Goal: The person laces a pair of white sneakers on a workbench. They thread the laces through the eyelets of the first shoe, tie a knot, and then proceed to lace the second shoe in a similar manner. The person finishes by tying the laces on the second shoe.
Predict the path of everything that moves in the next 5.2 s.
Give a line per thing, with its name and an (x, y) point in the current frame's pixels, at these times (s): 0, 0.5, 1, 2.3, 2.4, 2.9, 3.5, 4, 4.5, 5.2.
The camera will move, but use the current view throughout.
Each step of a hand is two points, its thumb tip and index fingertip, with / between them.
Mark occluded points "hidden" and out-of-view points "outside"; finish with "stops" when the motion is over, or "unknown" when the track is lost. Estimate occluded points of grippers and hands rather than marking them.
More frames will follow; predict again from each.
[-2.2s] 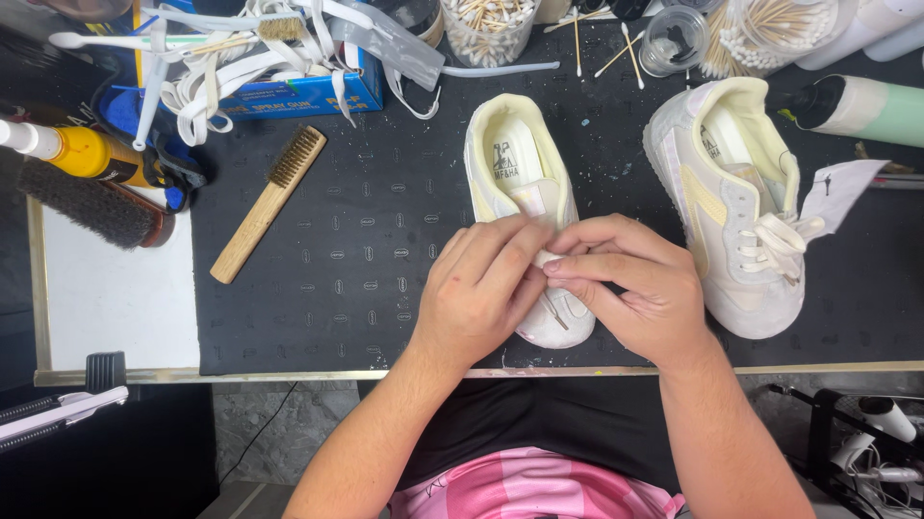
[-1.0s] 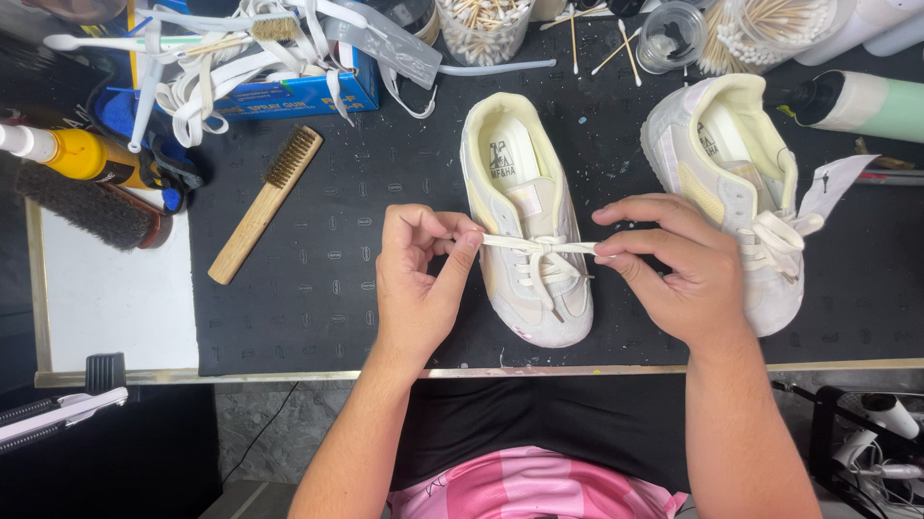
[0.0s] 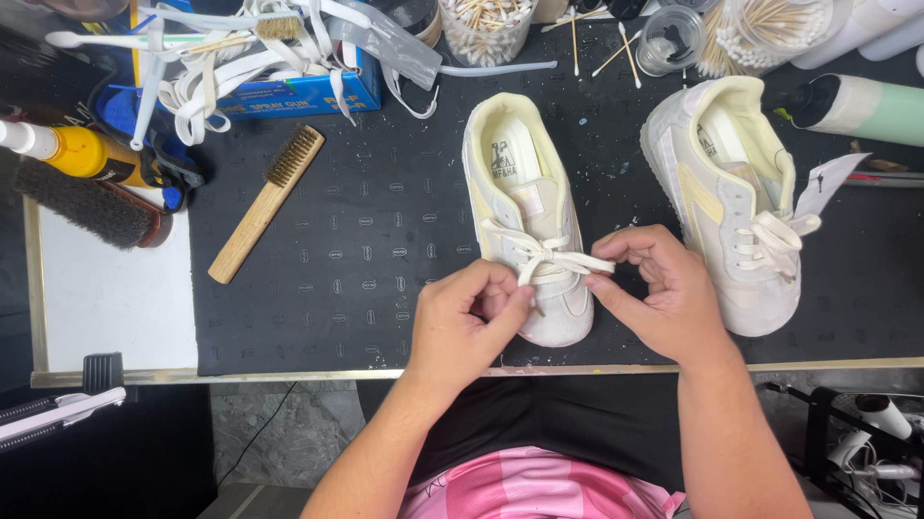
cream and yellow sneaker: (527, 219) (530, 222) (530, 221) (533, 223) (533, 223) (541, 239) (543, 254) (564, 219) (599, 251) (591, 227)
cream and yellow sneaker with paper tag: (728, 205) (728, 205) (698, 211) (640, 217) (640, 217) (640, 233) (643, 276) (587, 321) (587, 353) (572, 325)
left hand: (527, 291)/(517, 293) (487, 268)/(468, 229) (482, 245)/(477, 205) (501, 199)/(504, 171) (477, 213)/(473, 191) (494, 217)/(485, 167) (577, 382)/(489, 286) (483, 360)/(417, 276) (497, 286)/(482, 234) (442, 245)/(440, 207)
right hand: (591, 284)/(607, 252) (685, 316)/(696, 291) (643, 304)/(749, 252) (684, 284)/(738, 252) (659, 296)/(736, 254) (611, 331)/(715, 238) (618, 176)/(577, 168) (687, 259)/(667, 219) (653, 339)/(660, 289) (657, 299)/(679, 275)

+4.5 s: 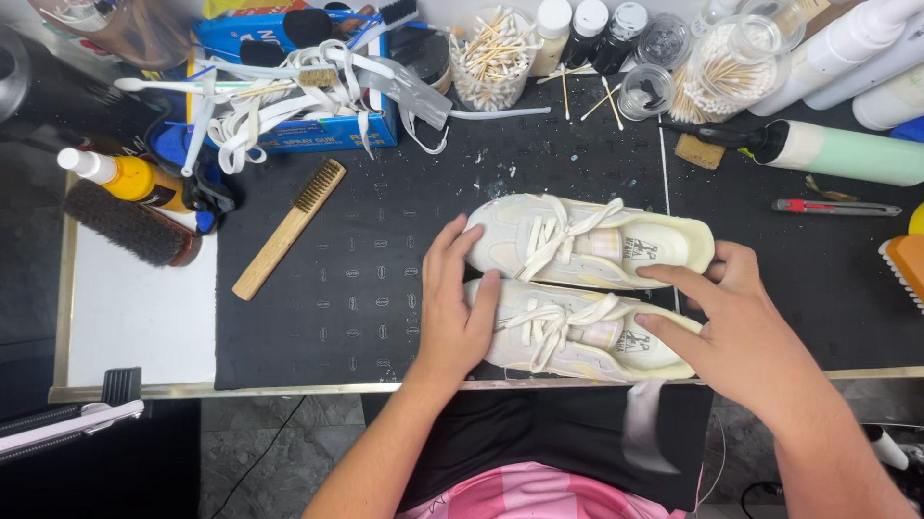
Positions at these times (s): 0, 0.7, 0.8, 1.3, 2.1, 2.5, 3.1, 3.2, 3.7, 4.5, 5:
cream and yellow sneaker: (585, 242) (577, 225) (584, 219) (561, 188) (532, 228) (582, 218) (655, 185) (653, 185) (893, 218) hidden hidden
cream and yellow sneaker with paper tag: (580, 336) (566, 312) (573, 304) (565, 279) (508, 314) (524, 287) (593, 260) (594, 263) (722, 290) hidden hidden
left hand: (496, 277)/(481, 230) (446, 244)/(444, 211) (465, 289)/(449, 238) (463, 254)/(466, 207) (435, 291)/(418, 256) (451, 250)/(447, 221) (533, 217)/(528, 186) (536, 221)/(529, 192) (585, 209)/(606, 190) (829, 261)/(806, 254) unknown
right hand: (640, 322)/(643, 276) (639, 283)/(657, 261) (647, 277)/(666, 255) (656, 264)/(679, 264) (612, 317)/(605, 271) (626, 305)/(629, 257) (689, 274)/(696, 221) (691, 284)/(696, 239) (923, 365)/outside unknown

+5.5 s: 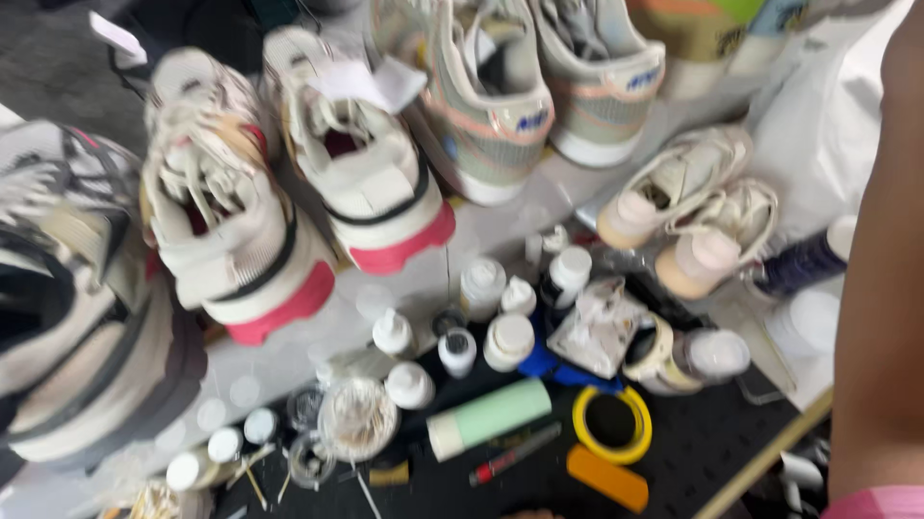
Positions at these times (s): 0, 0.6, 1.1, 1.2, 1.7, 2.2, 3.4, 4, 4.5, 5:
white and pale pink Adidas sneaker with paper tag: (673, 185) (622, 222) (470, 403) outside outside outside outside outside outside outside
white and pale pink Adidas sneaker: (718, 235) (692, 234) (599, 360) (562, 463) outside outside outside outside stops
right hand: (809, 51)/(855, 30) (604, 242)/(631, 209) (571, 377)/(577, 340) (547, 505)/(537, 465) outside outside outside outside outside outside

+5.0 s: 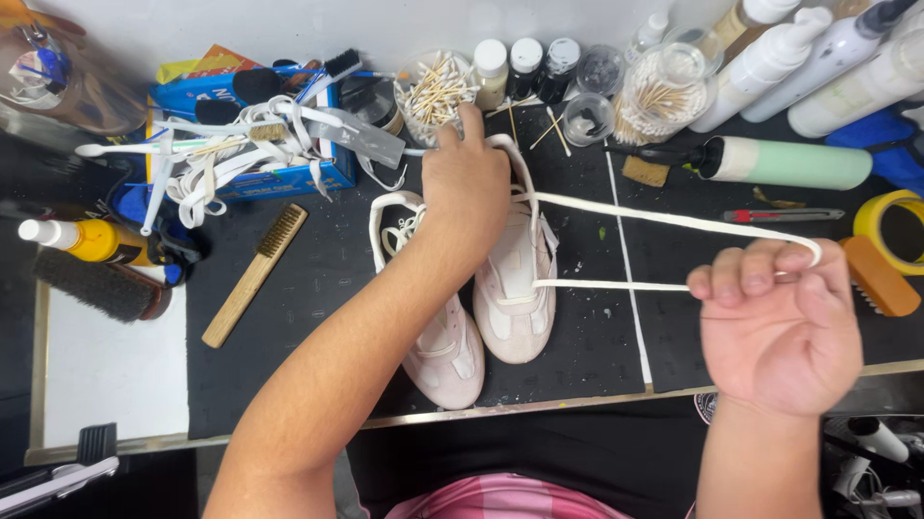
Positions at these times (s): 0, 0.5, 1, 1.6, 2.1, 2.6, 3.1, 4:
white and pale pink Adidas sneaker with paper tag: (515, 259) (514, 258) (526, 246) (514, 230) stops
white and pale pink Adidas sneaker: (430, 307) (430, 307) (430, 307) (430, 307) (430, 307) (412, 275) (388, 258) (393, 276)
long white flat shoelace: (671, 221) (555, 224) (505, 206) (575, 153) (550, 235) (554, 248) (573, 242) (542, 267)
left hand: (488, 183)/(479, 162) (452, 219)/(446, 198) (492, 239)/(502, 199) (519, 66)/(537, 54) (177, 303)/(198, 306) (471, 336)/(382, 284) (404, 335)/(399, 313) (443, 346)/(435, 308)
right hand: (809, 290)/(785, 293) (687, 260)/(697, 242) (507, 210)/(519, 171) (590, 329)/(567, 321) (837, 261)/(820, 283) (666, 231)/(676, 199) (602, 224)/(600, 212) (554, 280)/(552, 266)

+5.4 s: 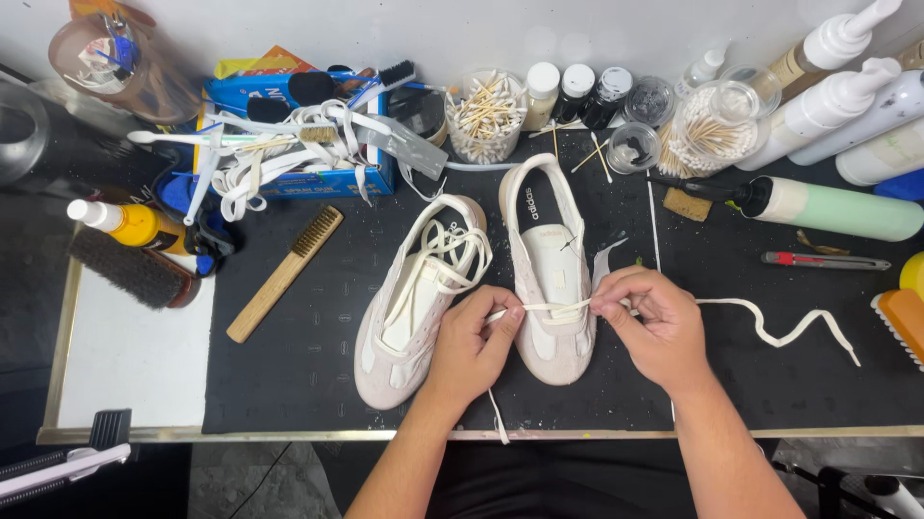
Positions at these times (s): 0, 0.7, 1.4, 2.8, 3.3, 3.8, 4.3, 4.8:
long white flat shoelace: (566, 306) (576, 297) (548, 307) (571, 317) (546, 329) (545, 338) (549, 338) (558, 331)
left hand: (516, 305)/(514, 306) (415, 342)/(416, 338) (198, 371)/(202, 378) (510, 318)/(517, 294) (524, 318)/(518, 303) (519, 306)/(507, 304) (522, 310)/(525, 299) (519, 317)/(541, 284)
right hand: (602, 304)/(609, 299) (610, 298)/(607, 295) (581, 308)/(577, 291) (602, 386)/(598, 378) (550, 316)/(547, 295) (549, 298)/(540, 291) (548, 302)/(540, 291) (565, 295)/(563, 288)

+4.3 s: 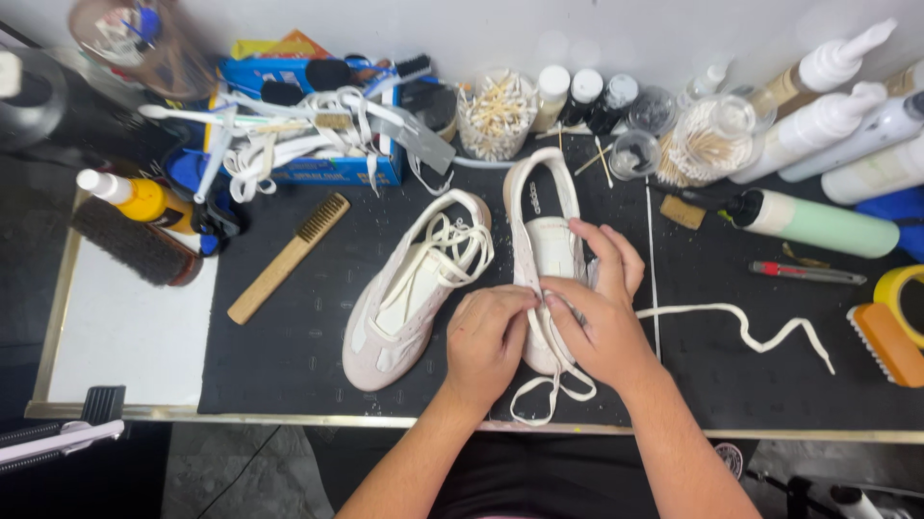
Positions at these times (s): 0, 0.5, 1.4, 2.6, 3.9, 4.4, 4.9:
long white flat shoelace: (550, 334) (559, 329) (650, 303) (594, 307) (597, 309) (593, 305) (587, 304)
left hand: (526, 306)/(530, 295) (523, 313)/(546, 281) (503, 304)/(536, 276) (543, 315)/(543, 299) (559, 323)/(555, 311) (555, 314)/(547, 302) (552, 311)/(546, 301)
right hand: (551, 299)/(543, 288) (568, 292)/(567, 286) (892, 271)/(887, 265) (596, 311)/(596, 296) (585, 315)/(586, 302) (581, 305)/(581, 297) (574, 308)/(577, 297)

